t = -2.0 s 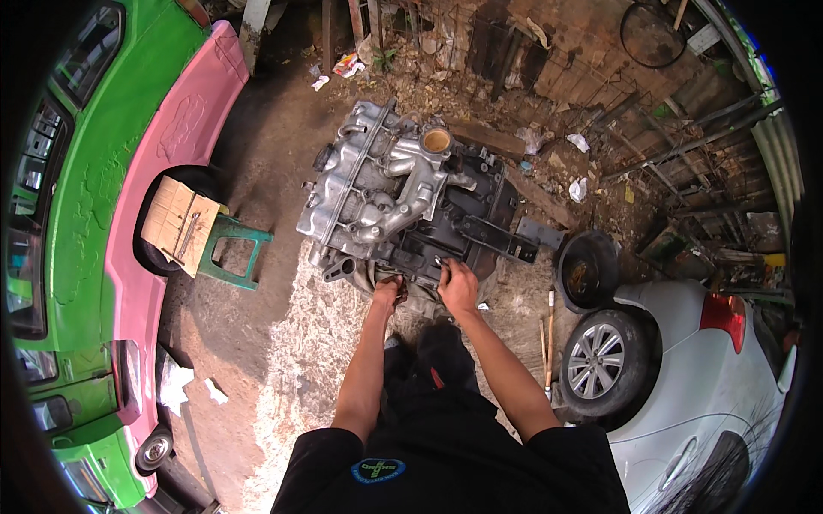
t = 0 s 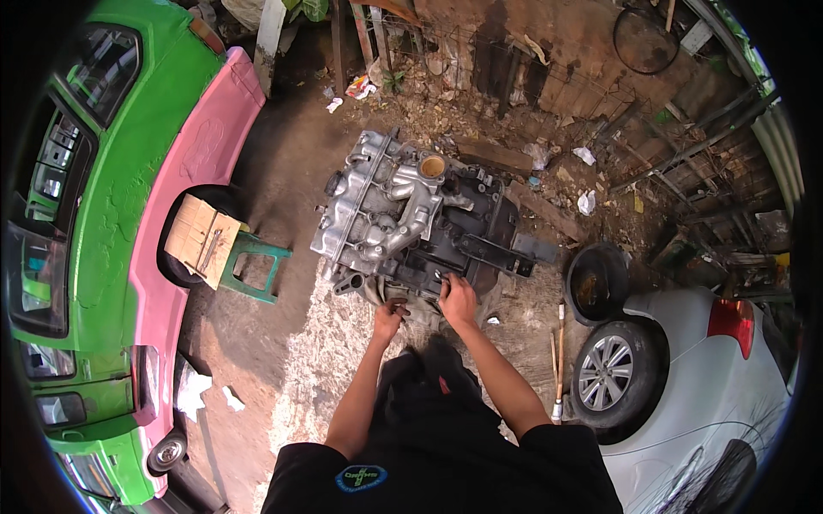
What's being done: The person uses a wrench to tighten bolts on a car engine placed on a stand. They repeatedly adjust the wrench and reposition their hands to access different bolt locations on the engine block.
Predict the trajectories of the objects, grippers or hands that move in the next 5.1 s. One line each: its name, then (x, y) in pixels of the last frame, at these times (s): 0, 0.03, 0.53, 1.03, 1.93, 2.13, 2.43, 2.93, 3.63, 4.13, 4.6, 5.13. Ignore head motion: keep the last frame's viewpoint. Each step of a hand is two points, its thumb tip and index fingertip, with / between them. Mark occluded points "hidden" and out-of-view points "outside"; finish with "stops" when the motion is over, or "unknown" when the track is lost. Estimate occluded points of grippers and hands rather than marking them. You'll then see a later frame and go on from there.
small metal wrench: (441, 278) (441, 276) (453, 287) (418, 324) (401, 305) (399, 300) (395, 296) (397, 293) (396, 295) (412, 306) (395, 300) (397, 294)
left hand: (402, 305)/(406, 301) (401, 307)/(406, 302) (391, 284)/(398, 281) (375, 259)/(383, 254) (368, 257)/(378, 254) stops
right hand: (444, 282)/(446, 276) (443, 282)/(447, 275) (450, 296)/(454, 290) (416, 319)/(417, 316) (398, 306)/(401, 299) (398, 300)/(400, 294) (397, 295)/(397, 290) (397, 291)/(402, 290) (398, 292)/(398, 292) (415, 303)/(416, 300) (399, 295)/(406, 293) (399, 289)/(408, 286)

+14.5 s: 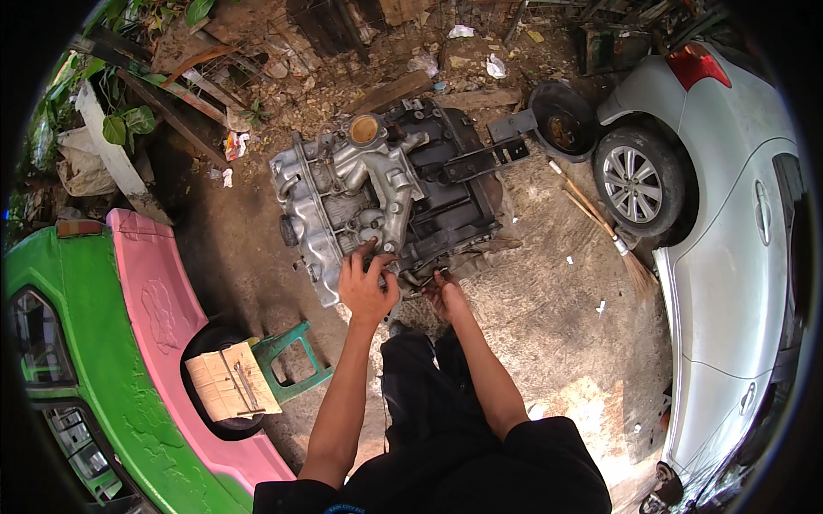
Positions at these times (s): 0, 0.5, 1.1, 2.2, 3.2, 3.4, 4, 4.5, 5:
right hand: (437, 267)/(432, 269) (423, 265)/(430, 258) (424, 271)/(436, 267) (437, 268)/(434, 266) (423, 263)/(427, 278) (423, 266)/(431, 269) (424, 266)/(440, 255) stops

